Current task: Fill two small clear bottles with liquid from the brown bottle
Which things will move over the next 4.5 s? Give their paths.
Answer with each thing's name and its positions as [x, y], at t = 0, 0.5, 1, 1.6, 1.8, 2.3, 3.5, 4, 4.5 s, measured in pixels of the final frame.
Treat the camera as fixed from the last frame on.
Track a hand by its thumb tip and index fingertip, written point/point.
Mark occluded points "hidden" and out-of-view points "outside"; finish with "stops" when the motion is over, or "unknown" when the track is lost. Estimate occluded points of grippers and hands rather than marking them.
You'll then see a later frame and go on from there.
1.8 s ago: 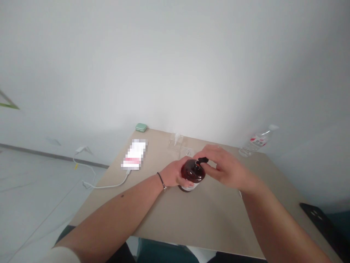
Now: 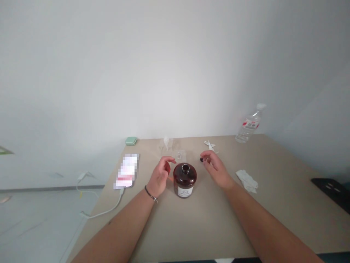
brown bottle with white label: [185, 180] [184, 180] [184, 180] [207, 172] [208, 170] [208, 169] [205, 169] stops
small clear square bottle: [180, 156] [180, 156] [178, 157] [179, 169] [181, 171] [181, 172] stops
left hand: [168, 171]/[174, 161] [177, 167]/[171, 151] [177, 167]/[173, 152] [180, 178]/[174, 160] [182, 183]/[176, 161] [182, 186]/[178, 162] [185, 190]/[179, 163] stops
right hand: [203, 160]/[199, 155] [190, 195]/[183, 165] [188, 195]/[182, 165] [209, 179]/[204, 155] [208, 179]/[204, 155] [208, 179]/[198, 160] [208, 181]/[198, 163] unknown

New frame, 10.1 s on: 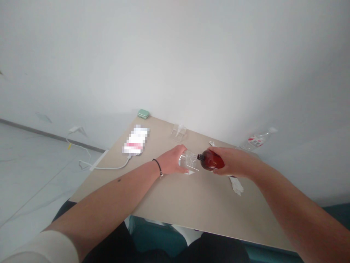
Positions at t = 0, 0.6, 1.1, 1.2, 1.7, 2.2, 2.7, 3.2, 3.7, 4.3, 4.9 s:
brown bottle with white label: [212, 161] [212, 161] [212, 161] [212, 161] [215, 166] [201, 178] [201, 174] stops
small clear square bottle: [189, 161] [189, 162] [189, 162] [189, 162] [189, 161] [189, 158] [189, 152] stops
large crumpled white tissue: [237, 186] [237, 186] [237, 186] [237, 186] [237, 186] [237, 186] [237, 186] [237, 186] [237, 186] [235, 179] [195, 144]
left hand: [189, 173]/[187, 155] [189, 172]/[188, 154] [189, 172]/[188, 154] [189, 172]/[188, 154] [189, 172]/[187, 154] [188, 168]/[186, 152] [188, 161]/[187, 143] [188, 161]/[186, 142] [187, 161]/[186, 145] stops

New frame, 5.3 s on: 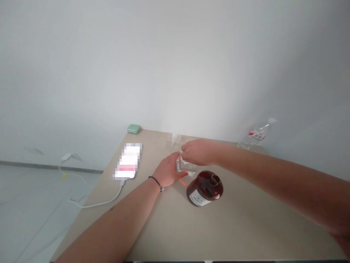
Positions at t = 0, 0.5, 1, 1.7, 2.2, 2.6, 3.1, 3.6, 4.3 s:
white pump top: [215, 151] [215, 151] [215, 151] [217, 154] [219, 133] [200, 147] [195, 153] [199, 154] [202, 152]
large crumpled white tissue: [182, 156] [191, 160] [229, 154] [234, 172] stops
left hand: [186, 173]/[184, 157] [186, 174]/[183, 158] [187, 175]/[183, 157] [187, 175]/[183, 158] [187, 175]/[183, 158] [188, 175]/[183, 157] [188, 176]/[184, 158] [188, 171]/[183, 151] [188, 160]/[187, 160]
right hand: [186, 158]/[188, 161] [197, 166]/[192, 164] [229, 158]/[226, 157] [219, 153]/[213, 157] [218, 134]/[216, 129] [200, 149]/[199, 145] [196, 155]/[194, 152] [199, 155]/[199, 152] [202, 154]/[202, 149]

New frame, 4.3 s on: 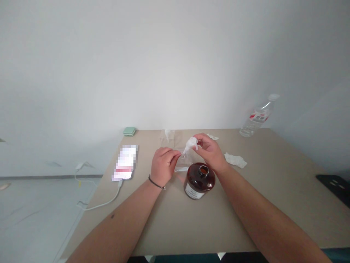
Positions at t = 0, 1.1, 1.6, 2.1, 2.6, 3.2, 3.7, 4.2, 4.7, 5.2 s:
white pump top: [191, 143] [184, 151] stops
left hand: [179, 153]/[180, 154] [184, 168]/[179, 145] [183, 168]/[180, 145] [183, 168]/[177, 143] [183, 169]/[178, 144] [184, 168]/[180, 144] [186, 168]/[184, 146] stops
right hand: [191, 145]/[191, 141] [184, 155]/[183, 149] [189, 153]/[186, 153] unknown

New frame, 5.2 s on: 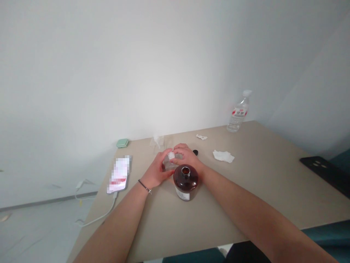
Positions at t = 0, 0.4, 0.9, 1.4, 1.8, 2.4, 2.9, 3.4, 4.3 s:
right hand: [169, 161]/[170, 156] [168, 160]/[170, 157] [171, 160]/[168, 158] [166, 158]/[171, 159] [171, 155]/[170, 155] [169, 157]/[166, 155] [168, 158]/[166, 156] [174, 156]/[171, 146] [170, 161]/[169, 159]

